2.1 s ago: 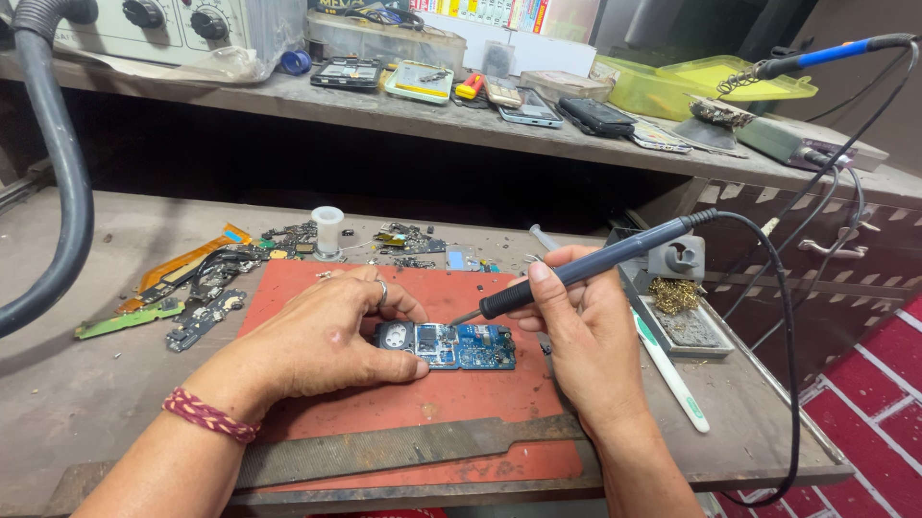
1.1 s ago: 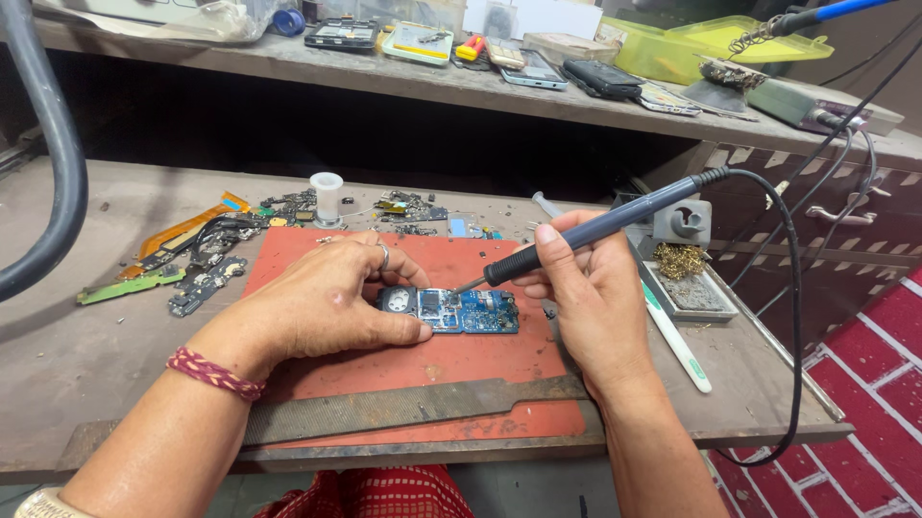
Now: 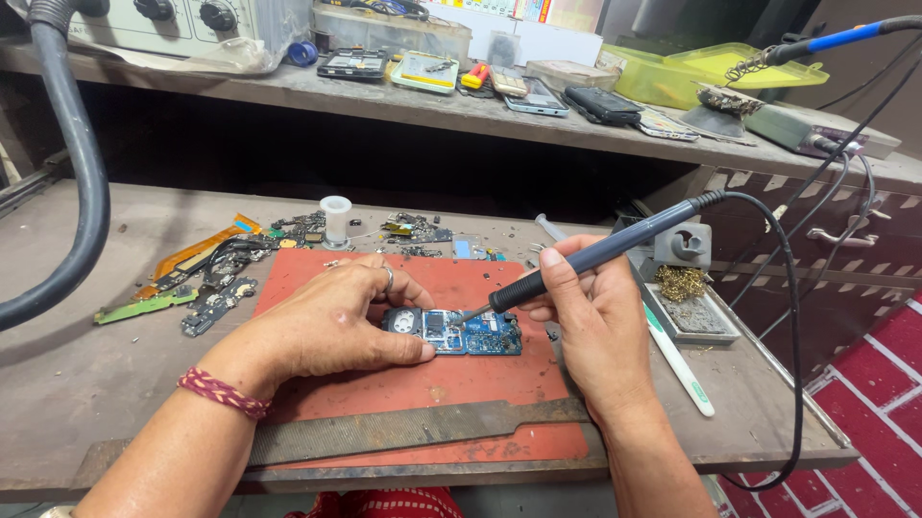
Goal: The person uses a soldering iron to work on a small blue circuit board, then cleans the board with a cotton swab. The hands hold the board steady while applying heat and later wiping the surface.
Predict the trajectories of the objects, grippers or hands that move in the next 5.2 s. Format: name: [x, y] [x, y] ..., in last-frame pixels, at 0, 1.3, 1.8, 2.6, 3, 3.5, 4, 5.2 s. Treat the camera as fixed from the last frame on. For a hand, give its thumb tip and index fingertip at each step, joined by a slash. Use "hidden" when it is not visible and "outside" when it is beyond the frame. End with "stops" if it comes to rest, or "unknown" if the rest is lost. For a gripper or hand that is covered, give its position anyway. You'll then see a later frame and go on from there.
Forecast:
right hand: [554, 253]/[551, 253] [554, 254]/[552, 252] [551, 255]/[551, 253] [549, 255]/[549, 255] [553, 255]/[551, 253] [553, 255]/[552, 254] [570, 255]/[568, 252] [573, 252]/[571, 253]

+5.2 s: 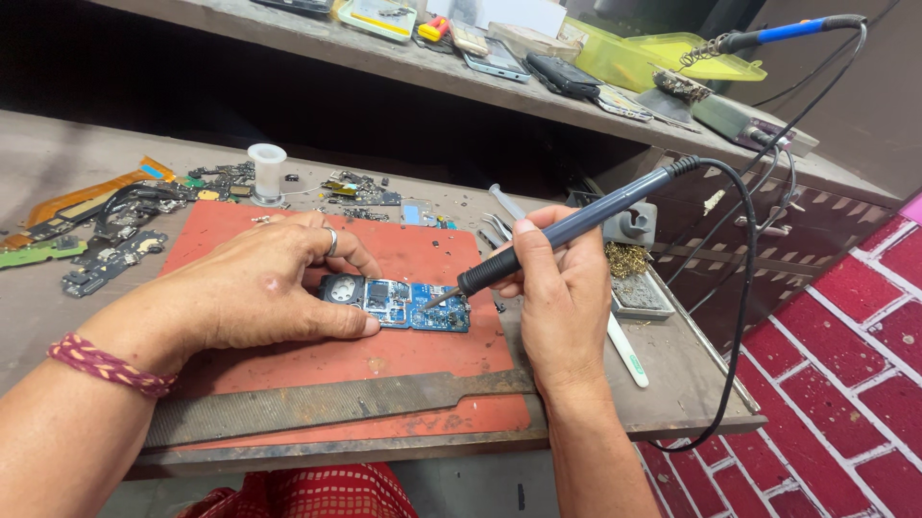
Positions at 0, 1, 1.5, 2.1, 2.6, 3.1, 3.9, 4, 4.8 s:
grey-blue soldering iron with black grip: [562, 230] [563, 231] [576, 232] [600, 237] [589, 234] stops
left hand: [376, 332]/[375, 282] [376, 332]/[372, 283] [378, 337]/[374, 282] [408, 340]/[413, 284] [410, 338]/[409, 284] [408, 338]/[398, 283] [408, 337]/[398, 289] [408, 337]/[398, 289] [406, 337]/[393, 298]
right hand: [527, 221]/[525, 222] [527, 222]/[523, 225] [542, 220]/[539, 218] [565, 227]/[564, 224] [551, 223]/[552, 221] stops

